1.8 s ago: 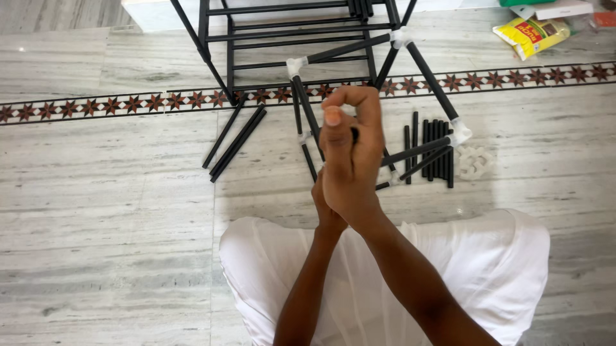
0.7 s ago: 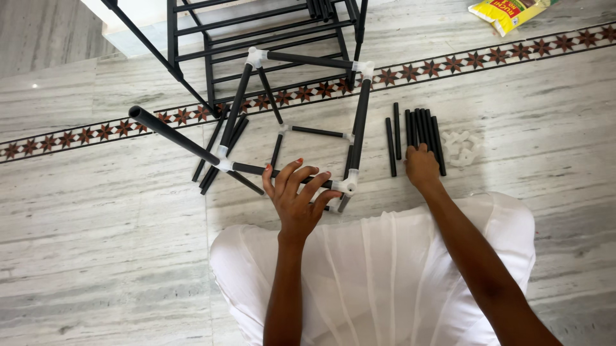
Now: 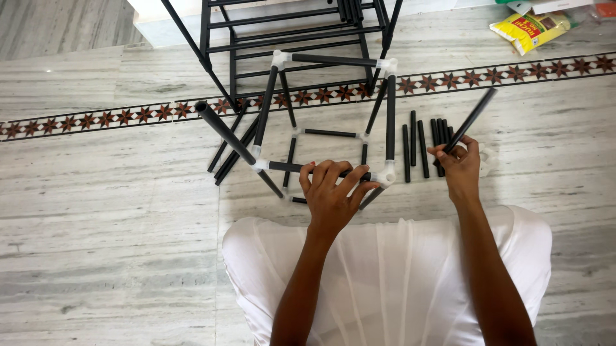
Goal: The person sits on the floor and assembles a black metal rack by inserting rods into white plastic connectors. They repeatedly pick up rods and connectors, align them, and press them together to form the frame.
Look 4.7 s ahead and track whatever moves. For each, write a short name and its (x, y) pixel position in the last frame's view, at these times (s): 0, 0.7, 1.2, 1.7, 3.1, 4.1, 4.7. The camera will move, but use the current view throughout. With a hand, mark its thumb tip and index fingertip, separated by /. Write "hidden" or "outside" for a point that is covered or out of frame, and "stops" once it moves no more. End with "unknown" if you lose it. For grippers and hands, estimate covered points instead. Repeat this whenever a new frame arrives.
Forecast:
black rod frame with white corner joints: (327, 137) (325, 138) (326, 132) (347, 136) (339, 132) stops
black metal rod: (227, 135) (231, 142) (226, 146) (241, 101) (276, 14) stops
black metal rod: (468, 123) (446, 120) (429, 150) (397, 167) (247, 142) (253, 150) (247, 154)
black metal rod: hidden hidden hidden hidden hidden (460, 147) (443, 139)
right hand: (440, 147)/(452, 135) (446, 103)/(437, 145) (407, 151)/(415, 173) (421, 176)/(396, 162) (413, 135)/(406, 135) (553, 104)/(495, 150) (490, 99)/(463, 144)

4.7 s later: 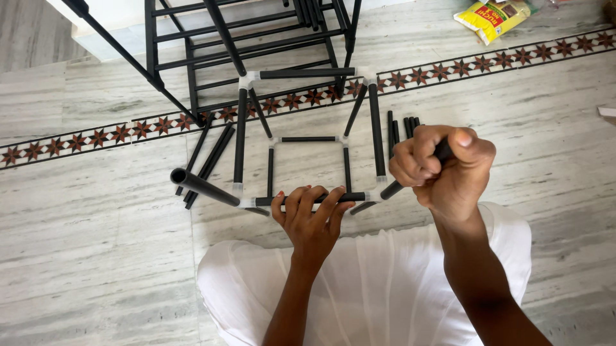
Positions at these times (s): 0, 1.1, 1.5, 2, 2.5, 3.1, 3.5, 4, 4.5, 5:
black rod frame with white corner joints: (308, 152) (314, 155) (315, 154) (298, 148) (279, 162) (295, 161) (307, 170) (298, 168) (295, 163) (292, 150)
black metal rod: (224, 35) (216, 28) (252, 10) outside (327, 16) (351, 30) (390, 45) (391, 41) (376, 41) (362, 37)
black metal rod: (207, 189) (202, 190) (190, 151) (160, 48) (152, 45) (181, 45) (216, 45) (215, 39) stops
black metal rod: (419, 168) (425, 175) (387, 194) (236, 189) (177, 197) (188, 198) (184, 199) (177, 182) (179, 182) (178, 151)
black metal rod: hidden hidden hidden (402, 155) (393, 153) (384, 148) (417, 128) (374, 264) stops
left hand: (353, 200)/(340, 190) (351, 200)/(339, 191) (331, 204)/(325, 194) (269, 203)/(261, 186) (205, 218)/(177, 194) (184, 217)/(216, 204) (180, 218)/(212, 202) (325, 213)/(321, 207) (361, 218)/(348, 202) (358, 192)/(343, 180)
right hand: (466, 126)/(440, 171) (491, 157)/(414, 166) (388, 151)/(396, 143) (388, 173)/(393, 166) (406, 158)/(408, 154) (405, 154)/(402, 145) (402, 146)/(402, 138) (424, 136)/(411, 144) (333, 229)/(334, 224) (373, 202)/(367, 188)

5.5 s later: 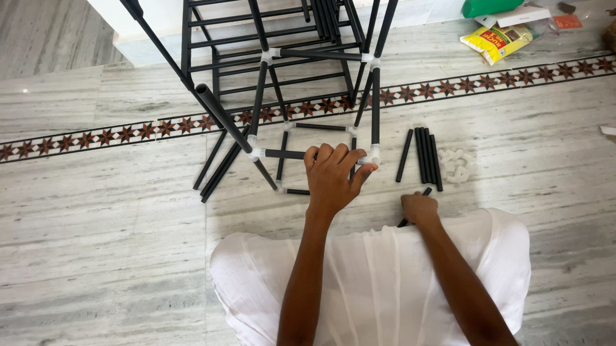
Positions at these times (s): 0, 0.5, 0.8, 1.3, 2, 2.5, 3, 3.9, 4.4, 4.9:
black metal rod: (386, 25) (389, 16) (389, 20) (391, 29) (384, 31) (380, 40) (380, 38) (377, 12) (373, 26) (362, 22)
black metal rod: (259, 22) (256, 17) (258, 19) (263, 24) (257, 26) (255, 31) (254, 30) (236, 28) (237, 38) (231, 32)
black metal rod: (225, 120) (231, 119) (229, 117) (229, 118) (218, 128) (206, 136) (209, 134) (259, 162) (252, 162) (243, 159)
black metal rod: (415, 208) (406, 184) (453, 165) (407, 112) (385, 110) (384, 112) (385, 122) (446, 125) (446, 136) (424, 121)
left hand: (377, 164)/(362, 155) (377, 163)/(362, 154) (378, 162)/(363, 154) (379, 166)/(362, 154) (376, 162)/(361, 152) (373, 160)/(374, 162) (375, 167)/(373, 161) (289, 185)/(254, 154) (236, 149)/(258, 147) (224, 142)/(246, 154)
right hand: (409, 205)/(405, 202) (410, 181)/(415, 174) (516, 125)/(490, 150) (438, 70)/(426, 112) (387, 104)/(398, 134) (378, 119)/(378, 147) (374, 113)/(383, 142) (490, 107)/(483, 83) (474, 115)/(457, 106) (486, 71)/(439, 68)

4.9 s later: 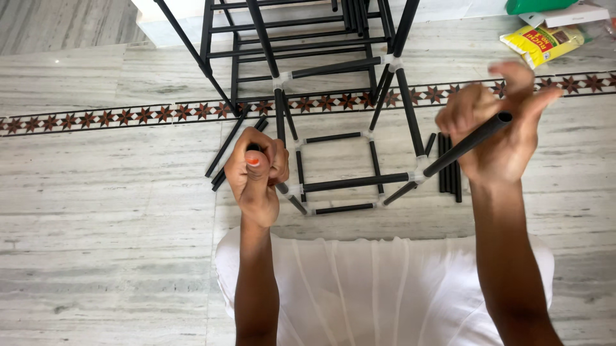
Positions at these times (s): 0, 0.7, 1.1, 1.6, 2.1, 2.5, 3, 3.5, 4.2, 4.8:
black rod frame with white corner joints: (344, 142) (348, 103) (346, 106) (361, 135) (356, 141) (360, 145) (356, 142) (361, 142) (338, 143) (354, 141)
black metal rod: (406, 23) hidden hidden (436, 30) (425, 19) (432, 14) (423, 26) (428, 22) (390, 8) (405, 20)
black metal rod: (263, 36) (278, 9) (272, 13) (287, 21) (269, 21) (266, 18) (267, 32) (271, 33) (237, 45) (245, 33)
black metal rod: (266, 168) (257, 173) (248, 178) (245, 164) (252, 168) (268, 184) (265, 206) (272, 207) (261, 190) (265, 188)
black metal rod: (466, 145) (504, 185) (478, 191) (471, 170) (450, 152) (476, 163) (490, 192) (494, 192) (452, 130) (464, 125)
left hand: (249, 157)/(269, 163) (237, 175)/(255, 183) (219, 175)/(242, 183) (296, 191)/(274, 174) (204, 101)/(221, 69) (245, 4)/(282, 25) (264, 19)/(275, 48) (253, 14)/(270, 48) (285, 201)/(294, 191) (306, 214)/(319, 198)

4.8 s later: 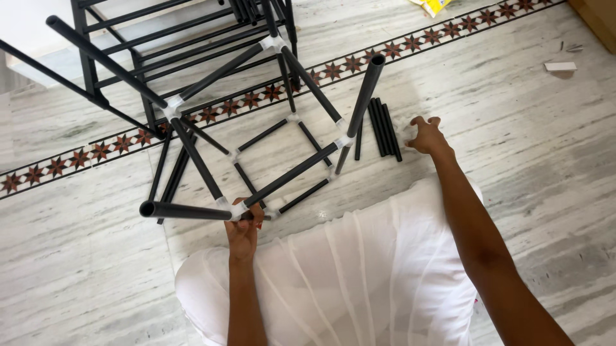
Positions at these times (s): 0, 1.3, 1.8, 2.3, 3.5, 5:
black rod frame with white corner joints: (269, 139) (284, 143) (259, 173) (259, 173) (249, 166) (244, 168)
black metal rod: (269, 14) (261, 0) (218, 7) (218, 7) (213, 11) (194, 13)
black metal rod: (108, 62) (138, 88) (100, 112) (100, 112) (121, 97) (113, 104)
black metal rod: (188, 211) (273, 192) (233, 240) (233, 240) (270, 216) (271, 216)
black metal rod: (364, 97) (400, 64) (370, 102) (370, 102) (373, 89) (365, 81)
white plastic connector: (411, 134) (346, 219) (347, 238) (292, 266) (236, 203) (205, 231)
left hand: (239, 223)/(252, 204) (282, 226)/(297, 211) (223, 241)/(219, 235) (298, 303)/(267, 275) (275, 222)/(274, 204) (263, 235)/(285, 218)
right hand: (406, 145)/(415, 124) (355, 225)/(343, 201) (336, 244)/(341, 201) (307, 249)/(310, 255) (233, 228)/(234, 204) (176, 210)/(178, 141)

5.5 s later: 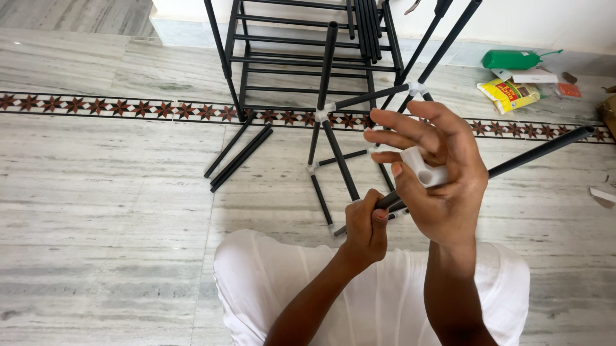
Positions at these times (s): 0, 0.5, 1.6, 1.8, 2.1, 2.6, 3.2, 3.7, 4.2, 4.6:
black rod frame with white corner joints: (385, 161) (375, 161) (364, 137) (359, 142) (353, 138) (348, 137) (344, 137) (344, 137) (343, 139) (340, 140)
black metal rod: (449, 40) (443, 44) (464, 60) (460, 72) (458, 74) (459, 71) (459, 71) (457, 68) (456, 69) (455, 73)
black metal rod: (326, 66) (321, 66) (346, 24) (354, 30) (355, 30) (353, 30) (353, 21) (350, 19) stops
black metal rod: (389, 200) (376, 196) (279, 113) (269, 84) (262, 74) stops
black metal rod: (534, 154) (528, 150) (424, 167) (382, 166) (365, 166) (371, 162) stops
white plastic connector: (424, 168) (406, 166) (259, 61) (247, 26) (240, 17) (251, 17) (251, 15) (250, 15) (251, 15) (255, 18)
white plastic connector: hidden hidden hidden hidden hidden (452, 204) (428, 184) (429, 181) (445, 181) (399, 205)
left hand: (384, 208)/(383, 214) (384, 200)/(374, 207) (416, 202)/(398, 178) (398, 195)/(367, 183) (381, 183)/(357, 175) (378, 180)/(358, 174) (376, 179)/(357, 174) stops
right hand: (401, 159)/(419, 104) (400, 191)/(485, 124) (427, 197)/(428, 191) (440, 210)/(447, 204) (439, 206)/(447, 198) (444, 210)/(460, 203) (453, 181)/(440, 177) (432, 190)/(433, 161) (445, 192)/(448, 165) (435, 181)/(438, 172)

